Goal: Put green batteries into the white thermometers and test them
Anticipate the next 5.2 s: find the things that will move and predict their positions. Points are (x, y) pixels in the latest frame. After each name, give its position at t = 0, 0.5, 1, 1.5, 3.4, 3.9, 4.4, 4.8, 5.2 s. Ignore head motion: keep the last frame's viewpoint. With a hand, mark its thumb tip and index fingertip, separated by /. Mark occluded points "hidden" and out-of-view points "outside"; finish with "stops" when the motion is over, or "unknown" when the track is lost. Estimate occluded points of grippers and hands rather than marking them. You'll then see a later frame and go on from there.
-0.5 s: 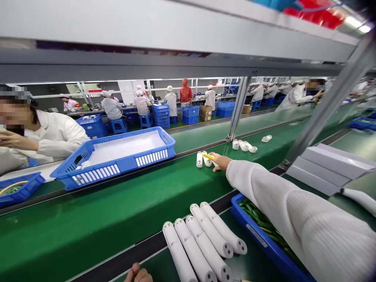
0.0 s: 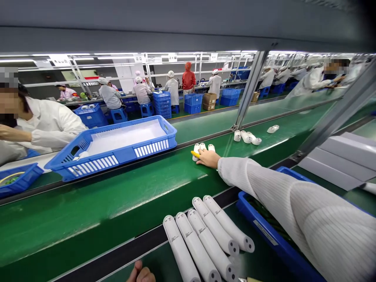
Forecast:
bunch of white thermometers: (203, 150) (184, 160) outside outside (134, 272) stops
white thermometer: (237, 136) (237, 136) (237, 136) (237, 136) hidden outside outside stops
white thermometer: (246, 137) (246, 137) (246, 137) (246, 137) hidden outside outside stops
white thermometer: (254, 139) (254, 139) (254, 139) (254, 139) hidden (91, 278) outside stops
right hand: (197, 163)/(195, 154) (185, 168)/(188, 162) outside outside/(159, 260) unknown

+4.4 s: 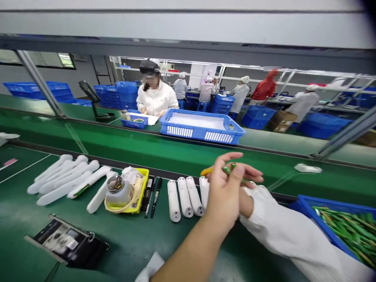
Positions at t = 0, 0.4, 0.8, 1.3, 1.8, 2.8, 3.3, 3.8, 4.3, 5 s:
white thermometer: (308, 168) (308, 168) (308, 168) (308, 168) (274, 157) (283, 178) (293, 172) (303, 173) (316, 177) (333, 176)
pair of green batteries: (230, 168) (245, 177) (245, 183) hidden hidden (281, 205) (250, 204) (250, 195) (262, 191) hidden
left hand: (245, 159)/(243, 156) (255, 167)/(254, 177) (240, 172)/(244, 169) (236, 170)/(232, 172) (234, 172)/(234, 175) (219, 160)/(244, 174) (227, 159)/(237, 170) (223, 161)/(242, 170) (246, 168)/(237, 163) (259, 173)/(250, 163)
right hand: (213, 170)/(206, 174) (249, 186)/(243, 172) (241, 188)/(240, 182) (262, 151)/(260, 154) (268, 151)/(269, 152) (280, 196)/(265, 193) (246, 212)/(241, 209) (272, 188)/(256, 192) (255, 195)/(251, 184) (262, 190)/(246, 190)

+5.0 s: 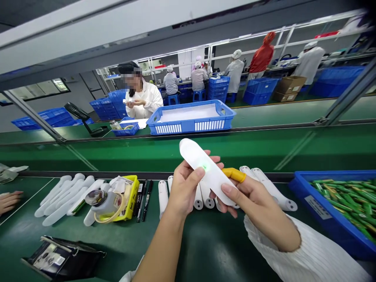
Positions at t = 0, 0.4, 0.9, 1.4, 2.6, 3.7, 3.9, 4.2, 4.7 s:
white thermometer: (209, 172) (211, 182) (226, 165) hidden (207, 155) stops
white thermometer: (163, 198) (163, 198) (163, 198) (160, 193) (183, 182) (188, 184) stops
pair of green batteries: hidden hidden hidden hidden hidden (211, 207) (212, 205) (218, 203) (210, 205)
left hand: (206, 166)/(208, 155) (206, 183)/(212, 169) (194, 177)/(192, 175) (168, 215)/(167, 200) (166, 152)/(179, 151) (169, 155)/(189, 159) (169, 156)/(187, 159) (171, 157)/(188, 159) (169, 158)/(186, 157)
right hand: (217, 182)/(211, 183) (218, 186)/(216, 202) (223, 159)/(218, 167) unknown

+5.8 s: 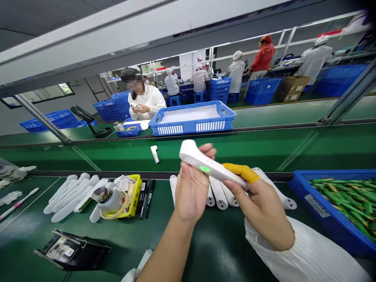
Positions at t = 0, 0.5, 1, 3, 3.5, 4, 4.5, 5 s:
white thermometer: (210, 167) (208, 181) (216, 166) hidden hidden (176, 148) stops
white thermometer: hidden hidden hidden hidden hidden (184, 184) (192, 189) (191, 184)
pair of green batteries: hidden hidden hidden hidden hidden (216, 195) (206, 207) (206, 198)
left hand: (188, 158)/(198, 145) (205, 187)/(210, 166) (192, 162)/(196, 160) unknown
right hand: (225, 180)/(221, 169) (223, 187)/(215, 199) (221, 164)/(217, 175) unknown

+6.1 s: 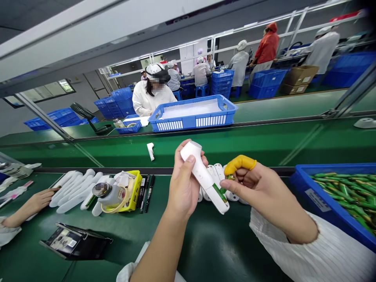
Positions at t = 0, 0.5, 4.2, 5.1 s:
white thermometer: (204, 177) (196, 170) (152, 148) (152, 148)
white thermometer: hidden hidden (181, 187) (201, 181)
pair of green batteries: (220, 193) (214, 179) hidden hidden
pair of green batteries: hidden hidden (212, 197) (218, 191)
left hand: (193, 153)/(190, 141) (179, 152)/(175, 144) (157, 148)/(169, 138) (179, 154)/(186, 148)
right hand: (219, 178)/(225, 174) (209, 192)/(207, 173) (225, 216)/(221, 215) (218, 178)/(219, 173)

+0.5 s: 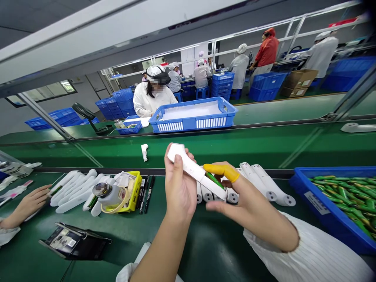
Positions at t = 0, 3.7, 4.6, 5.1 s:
white thermometer: (196, 171) (153, 148) stops
white thermometer: hidden (181, 187) (201, 182) (199, 168)
pair of green batteries: hidden (212, 198) (217, 192) hidden
left hand: (179, 153)/(175, 145) (157, 149)/(170, 139) (179, 155)/(186, 149) (169, 154)/(178, 146)
right hand: (208, 193)/(206, 174) (224, 217)/(220, 216) (217, 179)/(218, 175) (215, 183)/(210, 168)

